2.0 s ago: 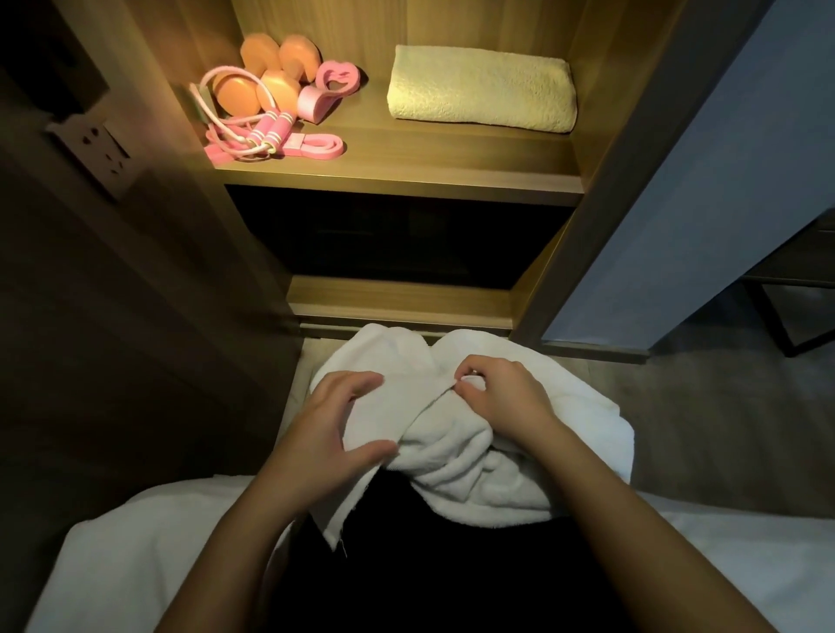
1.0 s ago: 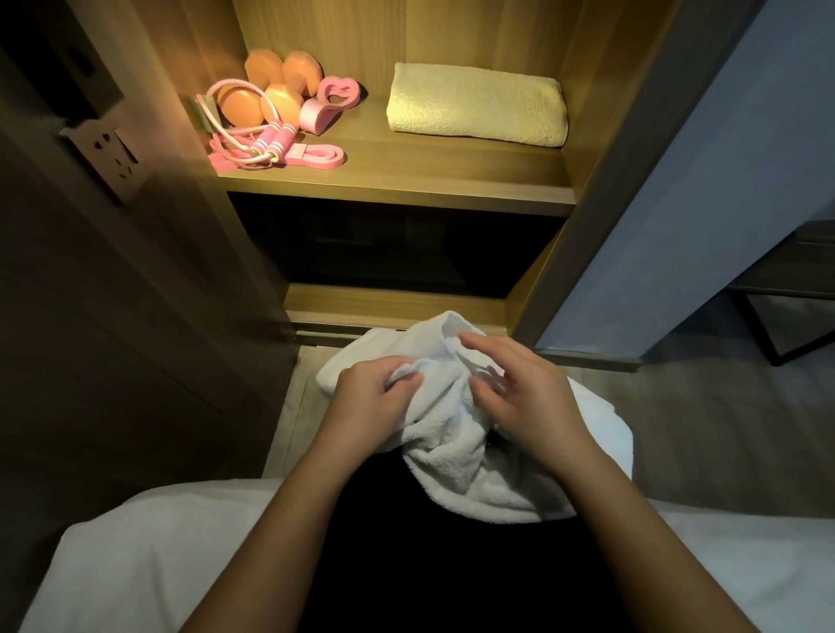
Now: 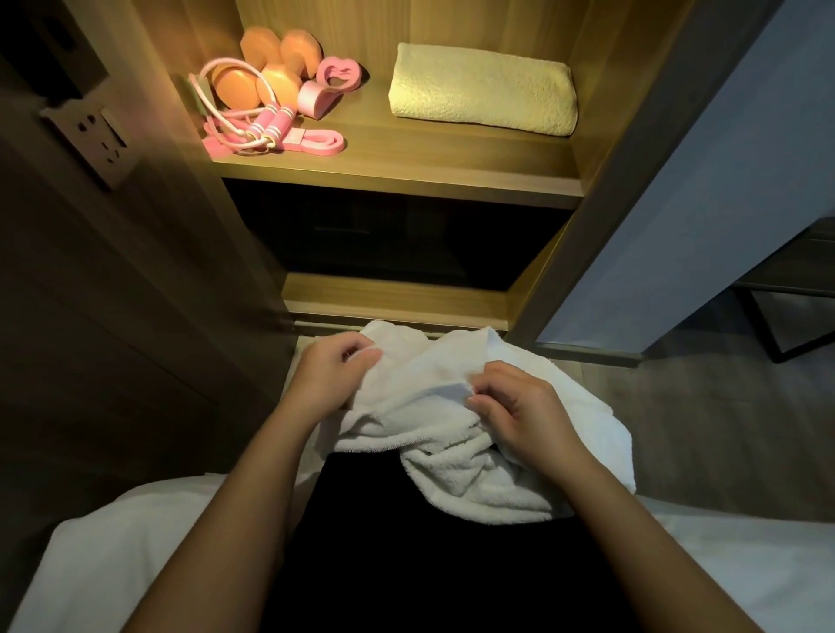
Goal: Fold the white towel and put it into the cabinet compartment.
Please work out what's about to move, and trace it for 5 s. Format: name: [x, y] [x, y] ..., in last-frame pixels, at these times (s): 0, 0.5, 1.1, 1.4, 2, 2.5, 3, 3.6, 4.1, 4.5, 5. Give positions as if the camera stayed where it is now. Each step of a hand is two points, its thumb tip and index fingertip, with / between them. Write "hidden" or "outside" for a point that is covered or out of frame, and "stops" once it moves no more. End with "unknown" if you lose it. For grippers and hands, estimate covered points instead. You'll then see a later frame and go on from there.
white towel: [450, 420] [452, 420] [458, 419] [455, 422] [457, 417] [457, 415] [453, 406] [452, 410] [444, 398] [458, 403] [455, 406]
left hand: [374, 347]/[379, 358] [395, 361]/[400, 366] [360, 313]/[366, 318] [412, 357]/[416, 349] [400, 364]/[409, 355] [392, 320]/[389, 330] [367, 254]/[367, 273] [371, 374]/[373, 335] [363, 291]/[376, 282] [428, 324]/[432, 332] [441, 348]/[447, 361]
right hand: [467, 397]/[466, 401] [465, 398]/[471, 402] [469, 397]/[476, 402] [464, 394]/[469, 398] [463, 390]/[473, 398] [464, 392]/[472, 399] [465, 393]/[471, 399] [460, 390]/[469, 397] [467, 365]/[464, 369] [462, 356]/[458, 358] [453, 359]/[451, 369]

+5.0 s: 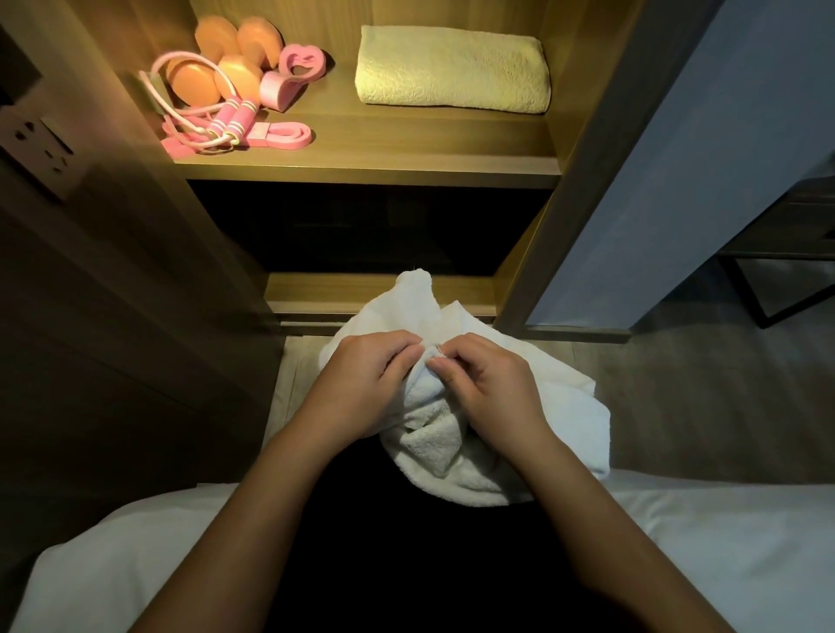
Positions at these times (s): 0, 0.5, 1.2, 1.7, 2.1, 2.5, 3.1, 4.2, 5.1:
white towel: [438, 402] [442, 400] [461, 399] [472, 406] [476, 422] [470, 419] [462, 406] [434, 251] [435, 225]
left hand: [419, 344]/[428, 356] [421, 358]/[422, 363] [423, 365]/[423, 372] [452, 359]/[453, 367] [495, 384]/[498, 399] [486, 382]/[496, 402] [427, 401]/[421, 406] outside [359, 238]/[361, 212]
right hand: [433, 354]/[432, 364] [449, 369]/[448, 350] [500, 394]/[523, 398] [510, 397]/[531, 398] [503, 383]/[518, 386] [495, 394]/[503, 398] [504, 391]/[516, 395] outside outside

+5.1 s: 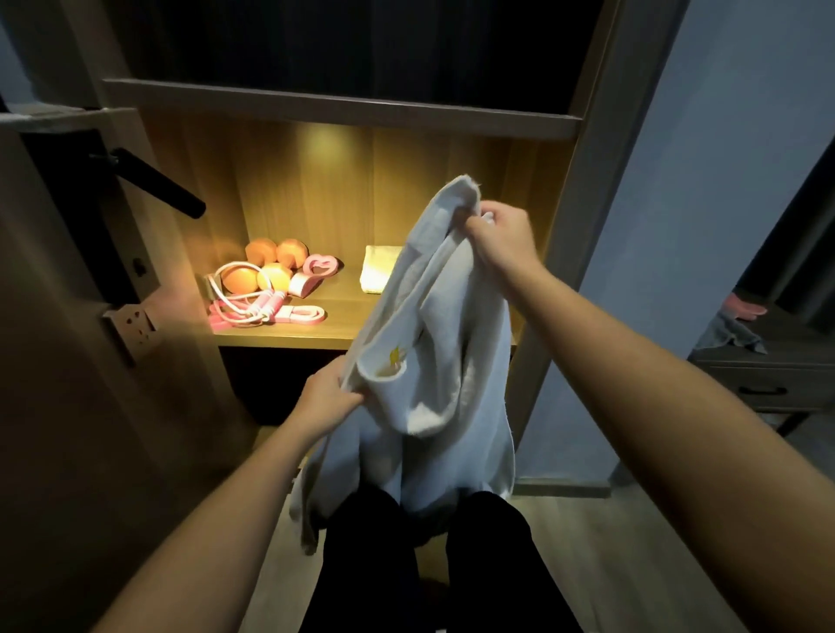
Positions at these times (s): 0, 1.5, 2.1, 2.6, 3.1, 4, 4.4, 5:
white towel: [424, 385] [423, 431] [440, 391] [454, 404] [450, 392] [447, 398] [436, 393] [430, 396]
left hand: [365, 394]/[368, 375] [205, 475]/[212, 475] [356, 333]/[352, 320] [408, 275]/[421, 290] [472, 285]/[478, 282] [402, 256]/[403, 260] [378, 246]/[379, 248] [345, 252]/[344, 259]
right hand: [462, 213]/[454, 233] [521, 278]/[516, 287] [443, 269]/[439, 286] [476, 272]/[471, 279] [488, 298]/[481, 291] [543, 470]/[544, 469] [604, 504]/[599, 502] [610, 522]/[612, 526]

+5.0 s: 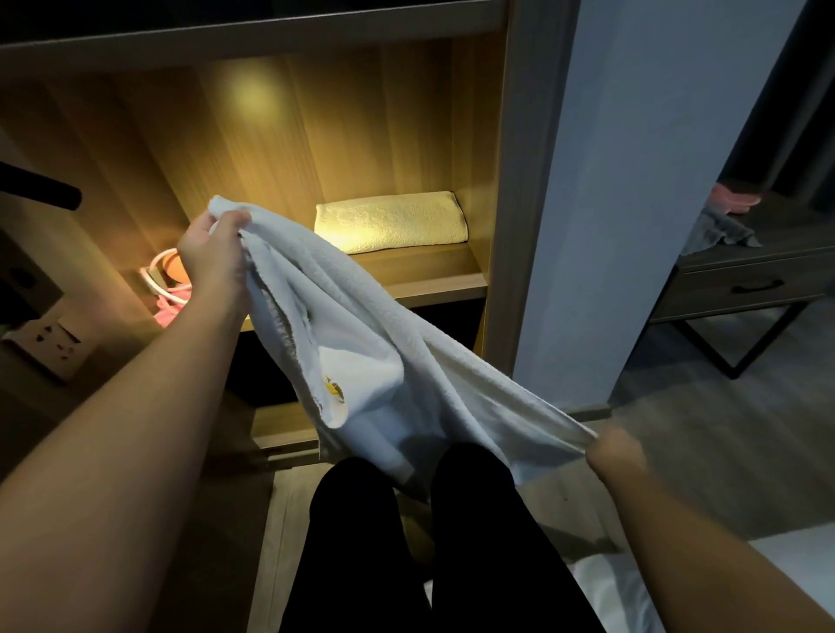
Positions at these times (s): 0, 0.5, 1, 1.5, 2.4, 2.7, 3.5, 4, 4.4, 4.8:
white towel: [385, 359] [385, 366] [361, 372] [367, 386] [372, 404] [374, 397] [368, 323] [367, 335] [366, 355] [369, 352]
left hand: [245, 218]/[243, 226] [282, 227]/[283, 231] [387, 269]/[396, 268] [385, 283]/[391, 286] [392, 310]/[385, 312] [396, 293]/[389, 301] [102, 235]/[102, 231] [95, 221]/[91, 220] [132, 223]/[130, 220] [275, 209]/[279, 216]
right hand: [598, 449]/[601, 452] [588, 429]/[582, 434] [400, 244]/[386, 238] [379, 261]/[381, 271] [393, 286]/[404, 284] [397, 283]/[400, 291] [642, 184]/[645, 195] [630, 168]/[627, 183] [573, 172]/[569, 192] [419, 192]/[418, 213]

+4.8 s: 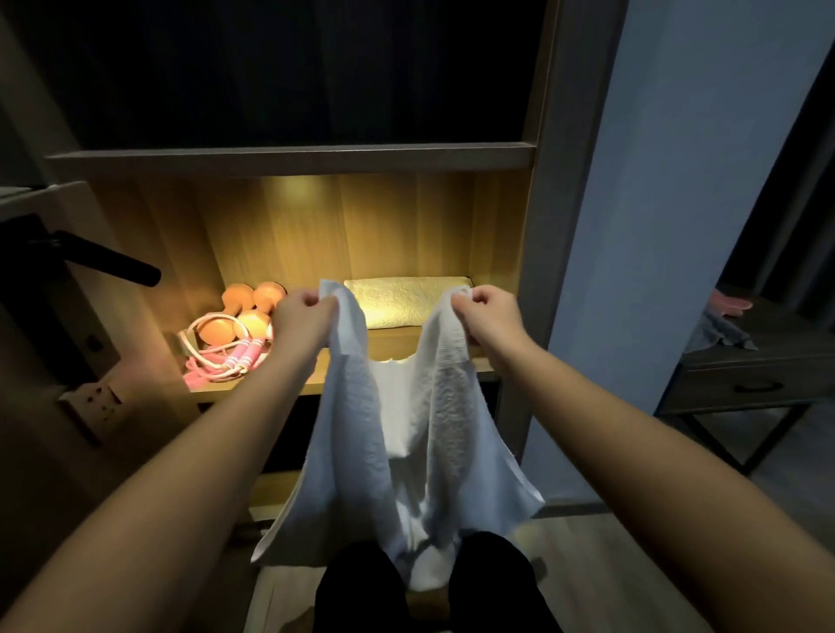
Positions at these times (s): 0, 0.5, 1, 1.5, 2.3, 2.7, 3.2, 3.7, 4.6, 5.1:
white towel: [402, 437] [413, 456] [415, 453] [412, 372] [412, 267] [408, 286] [425, 542] outside outside [415, 621]
left hand: [330, 301]/[333, 307] [405, 319]/[406, 332] [411, 336]/[411, 340] [417, 203]/[403, 222] [340, 67]/[328, 78] [349, 85]/[339, 106] [409, 467]/[407, 481] [359, 534]/[356, 537] [294, 586]/[290, 584] [295, 557]/[287, 562]
right hand: [457, 295]/[455, 313] [423, 315]/[423, 331] [425, 330]/[416, 336] [417, 220]/[407, 208] [510, 61]/[487, 44] [509, 64]/[476, 81] [468, 440]/[472, 452] [507, 538]/[509, 556] [501, 533]/[508, 542] [513, 518]/[513, 525]

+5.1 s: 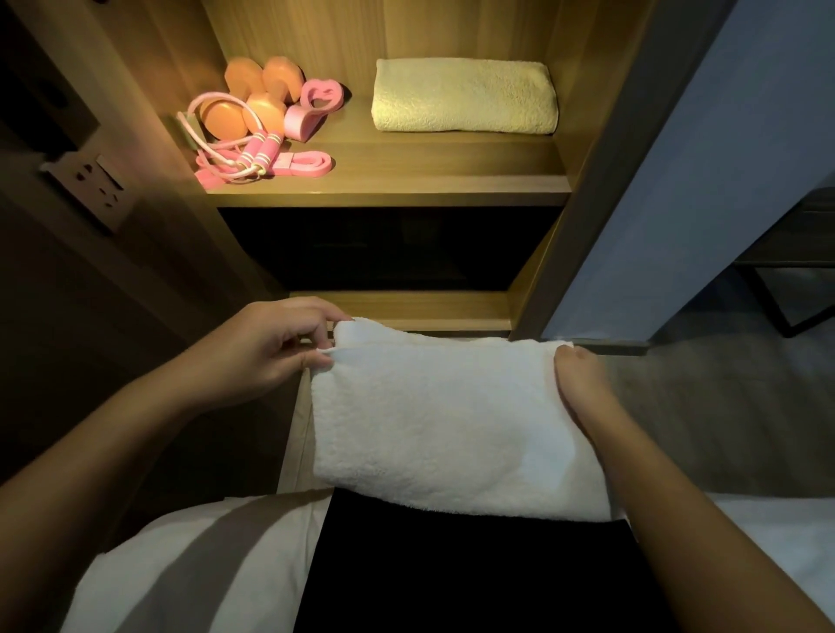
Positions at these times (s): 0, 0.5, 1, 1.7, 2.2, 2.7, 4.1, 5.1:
white towel: [454, 424] [492, 201] [519, 137] [443, 143] [461, 177] [492, 134] [466, 131] [492, 120]
left hand: [333, 358]/[325, 362] [266, 36]/[254, 28] outside outside outside outside outside outside/[315, 1]
right hand: [562, 347]/[556, 354] outside outside outside outside outside outside outside

